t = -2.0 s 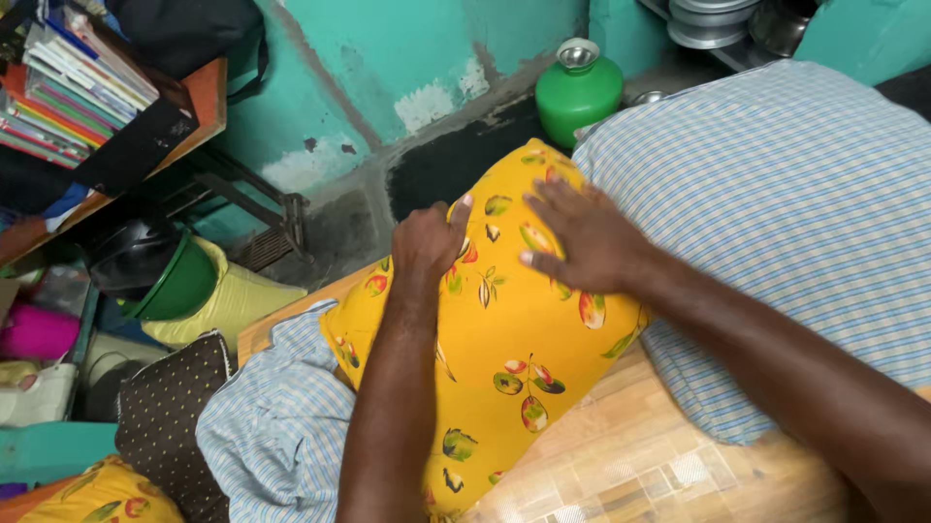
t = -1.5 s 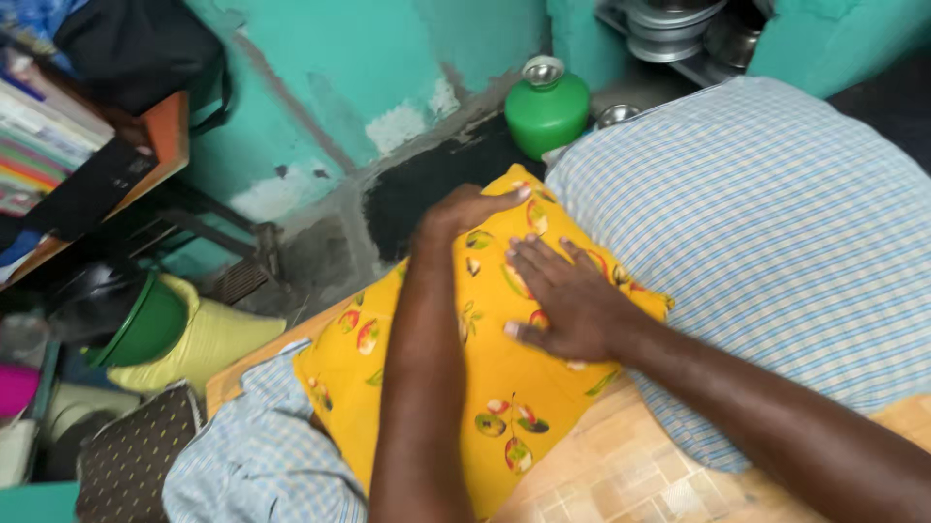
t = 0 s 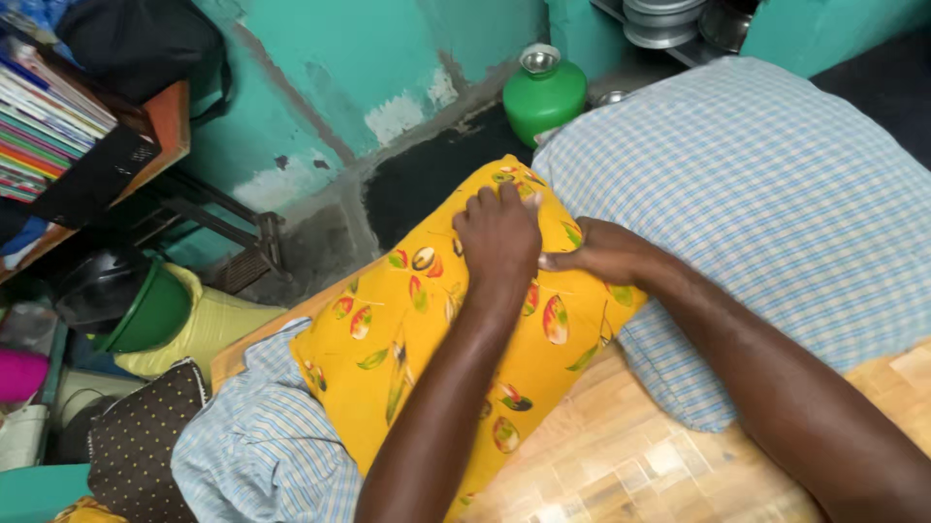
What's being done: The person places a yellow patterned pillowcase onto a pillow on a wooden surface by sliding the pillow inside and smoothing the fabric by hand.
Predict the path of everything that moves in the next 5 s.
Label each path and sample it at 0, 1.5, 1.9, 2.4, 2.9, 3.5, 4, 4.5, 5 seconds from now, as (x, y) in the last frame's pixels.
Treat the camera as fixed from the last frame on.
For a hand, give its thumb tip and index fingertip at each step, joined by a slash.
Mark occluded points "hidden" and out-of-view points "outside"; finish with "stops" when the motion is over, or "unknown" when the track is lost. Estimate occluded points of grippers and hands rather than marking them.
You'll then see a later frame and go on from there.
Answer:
yellow leaf-patterned pillow: (451, 323) (463, 329) (463, 326) (474, 343) (476, 337) (498, 338) (523, 382) (526, 372) (526, 372)
blue checked pillowcase: (265, 443) (265, 443) (265, 443) (265, 443) (265, 443) (265, 443) (292, 471) (278, 371) (385, 296)
left hand: (536, 200)/(511, 195) (578, 428)/(533, 364) (500, 369)/(430, 323) (394, 424)/(336, 403) (355, 375)/(315, 345) (403, 396)/(387, 409) (327, 381)/(284, 377) (297, 284)/(287, 261) (335, 296)/(332, 290)
right hand: (543, 261)/(558, 264) (597, 284)/(612, 252) (454, 347)/(431, 285) (490, 311)/(490, 253) (431, 356)/(430, 288) (484, 266)/(485, 215) (450, 373)/(431, 294) (424, 263)/(427, 251) (453, 244)/(436, 223)

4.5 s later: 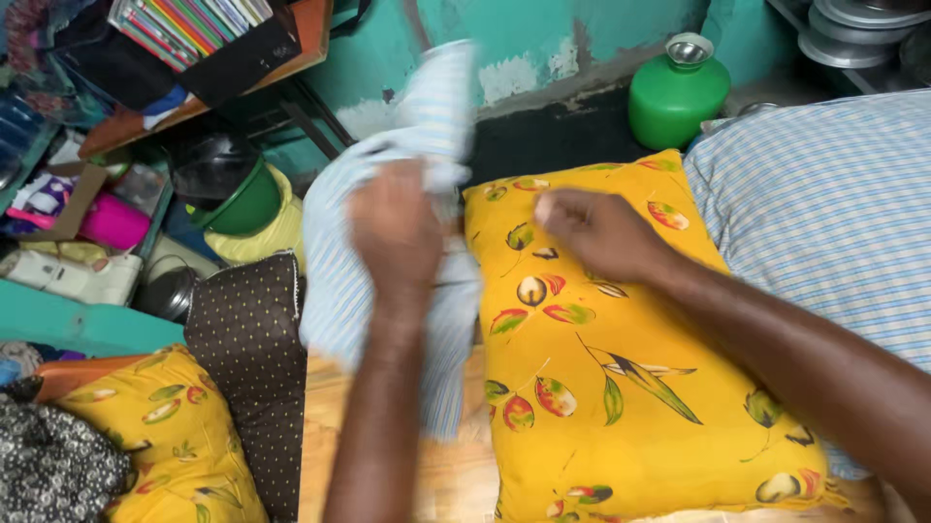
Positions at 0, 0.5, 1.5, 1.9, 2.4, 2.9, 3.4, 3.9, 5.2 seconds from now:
blue checked pillowcase: (415, 269) (528, 228) (610, 127) (562, 171) (564, 167) (561, 172) (603, 184) (599, 141) (575, 75)
left hand: (425, 198)/(425, 172) (451, 222)/(448, 216) (501, 142)/(491, 113) (522, 169)/(518, 164) (547, 187)/(533, 187) (521, 242)/(510, 242) (578, 248)/(539, 168) (391, 136)/(388, 118) (502, 118)/(501, 97)
right hand: (551, 213)/(547, 204) (579, 203)/(564, 178) (649, 168)/(648, 111) (603, 192)/(600, 155) (592, 209)/(591, 194) (603, 185)/(617, 135) (690, 128)/(698, 135) (838, 53)/(806, 65) outside

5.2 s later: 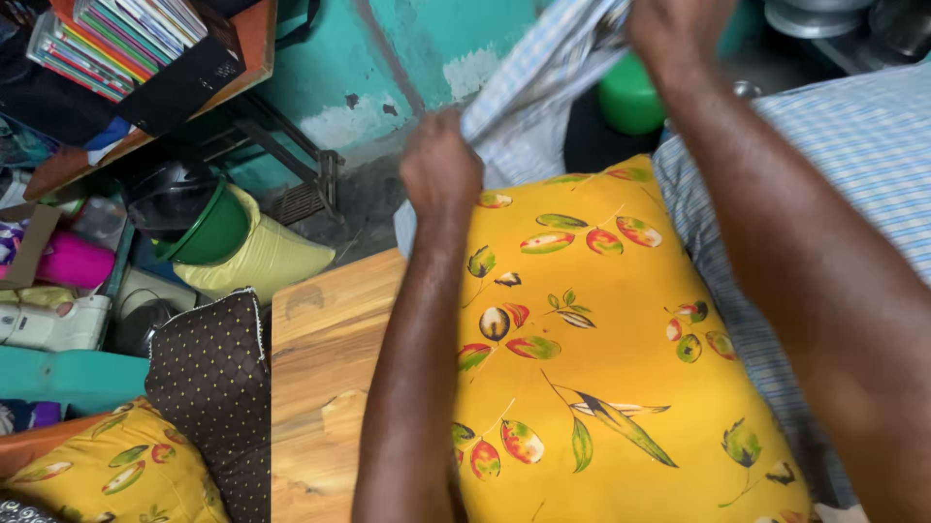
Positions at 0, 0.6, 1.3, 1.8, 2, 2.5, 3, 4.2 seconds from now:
yellow leaf-patterned pillow: (596, 363) (596, 363) (596, 363) (596, 363) (596, 363) (596, 363) (596, 363) (601, 394)
blue checked pillowcase: (524, 102) (536, 141) (529, 178) (550, 198) (534, 206) (535, 215) (558, 248) (542, 261)
left hand: (458, 146)/(454, 124) (409, 186)/(404, 168) (419, 234)/(419, 233) (428, 265)/(429, 254) (431, 296)/(428, 287) (436, 293)/(433, 283) (502, 330)/(474, 299) (479, 315)/(478, 299)
right hand: outside (663, 126)/(663, 98) (656, 190)/(661, 177) (708, 188)/(696, 172) (696, 221)/(672, 200) (648, 221)/(649, 207) (628, 292)/(657, 296) (568, 327)/(580, 233)

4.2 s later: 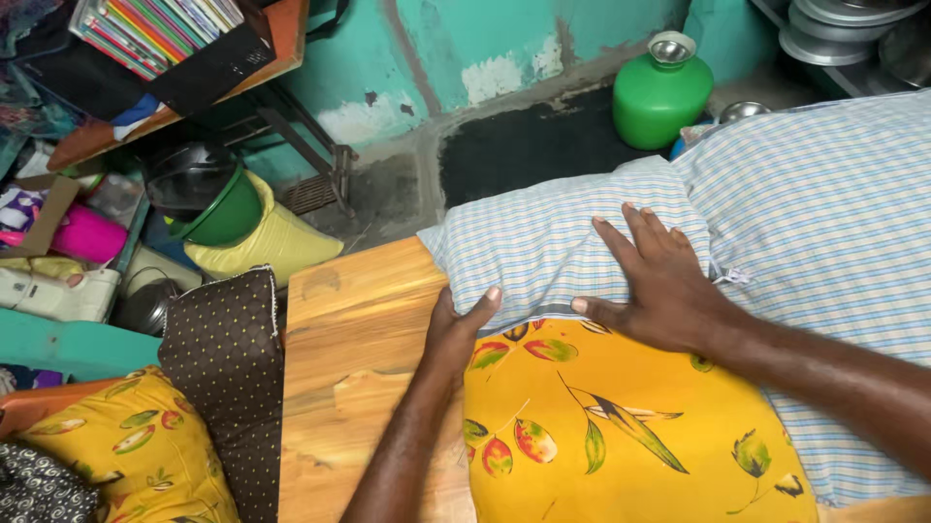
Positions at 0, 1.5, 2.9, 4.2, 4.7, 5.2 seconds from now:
yellow leaf-patterned pillow: (611, 370) (637, 349) (662, 344) (668, 355) (655, 349) (602, 330)
blue checked pillowcase: (560, 244) (516, 147) (582, 151) (549, 215) (559, 207) (531, 186)
left hand: (495, 292)/(494, 279) (572, 195)/(566, 191) (512, 198)/(523, 162) (557, 340)/(535, 310) (512, 298)/(462, 286) (451, 265)/(427, 253)
right hand: (582, 309)/(598, 219) (646, 185)/(657, 170) (673, 143)/(691, 127) (666, 159)/(673, 135) (652, 275)/(676, 217) (594, 234)/(605, 201)

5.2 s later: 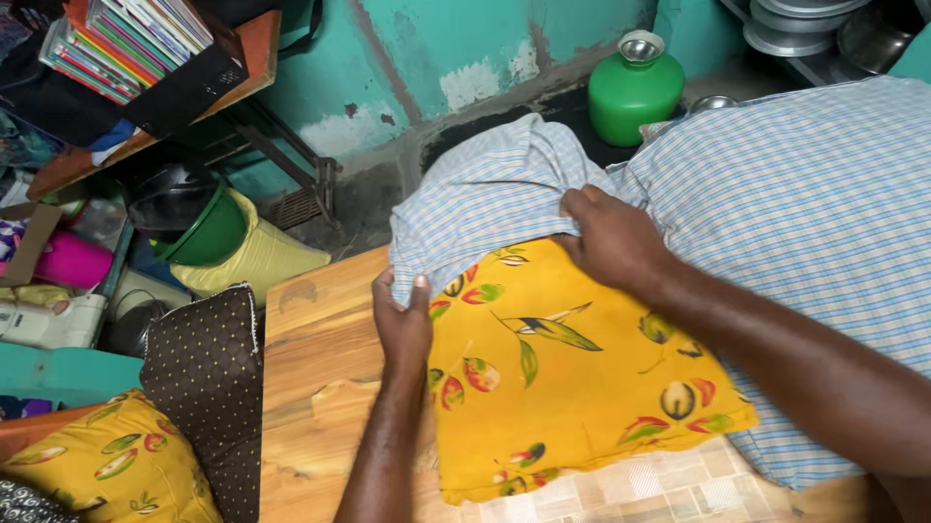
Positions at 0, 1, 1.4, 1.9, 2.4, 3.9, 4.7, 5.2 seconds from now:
yellow leaf-patterned pillow: (567, 334) (571, 354) (576, 371) (577, 388) (570, 396) (517, 402) (519, 405) (516, 397)
blue checked pillowcase: (495, 196) (486, 213) (498, 231) (497, 229) (494, 240) (453, 247) (470, 253) (481, 233)
left hand: (422, 278)/(400, 267) (513, 336)/(485, 310) (525, 325)/(488, 301) (479, 344)/(465, 331) (438, 305)/(436, 284) (513, 314)/(480, 261) (478, 299)/(481, 294) (370, 295)/(363, 270)
right hand: (556, 240)/(565, 208) (558, 257)/(561, 236) (573, 336)/(584, 270) (515, 348)/(483, 299) (512, 324)/(503, 258) (527, 294)/(545, 241) (536, 332)/(526, 287) (628, 224)/(617, 215)

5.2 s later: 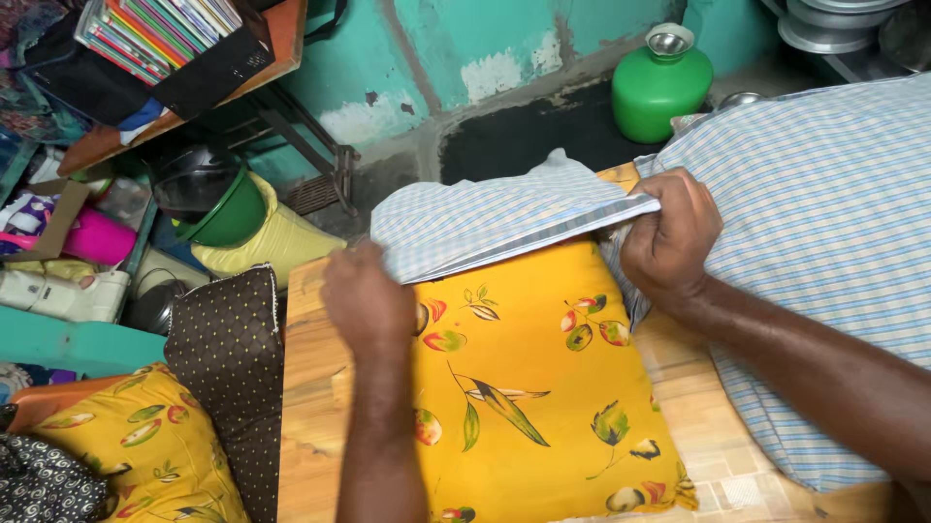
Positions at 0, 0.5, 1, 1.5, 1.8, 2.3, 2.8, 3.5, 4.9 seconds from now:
yellow leaf-patterned pillow: (531, 378) (526, 397) (530, 398) (529, 315) (531, 322) (542, 331) (558, 373) (586, 352) (522, 342)
blue checked pillowcase: (502, 215) (498, 244) (501, 239) (493, 179) (481, 197) (476, 196) (478, 225) (471, 234) (475, 215)
left hand: (389, 274)/(384, 249) (403, 337)/(400, 307) (435, 309)/(407, 304) (409, 264)/(405, 245) (433, 286)/(431, 281) (494, 279)/(478, 260) (537, 333)/(533, 328) (605, 401)/(543, 304) (430, 276)/(406, 276)
right hand: (651, 210)/(640, 200) (532, 372)/(547, 328) (568, 346)/(556, 320) (566, 246)/(540, 218) (574, 231)/(567, 222) (566, 242)/(568, 234) (539, 291)/(550, 264) (568, 248)/(572, 240) (539, 275)/(544, 234)

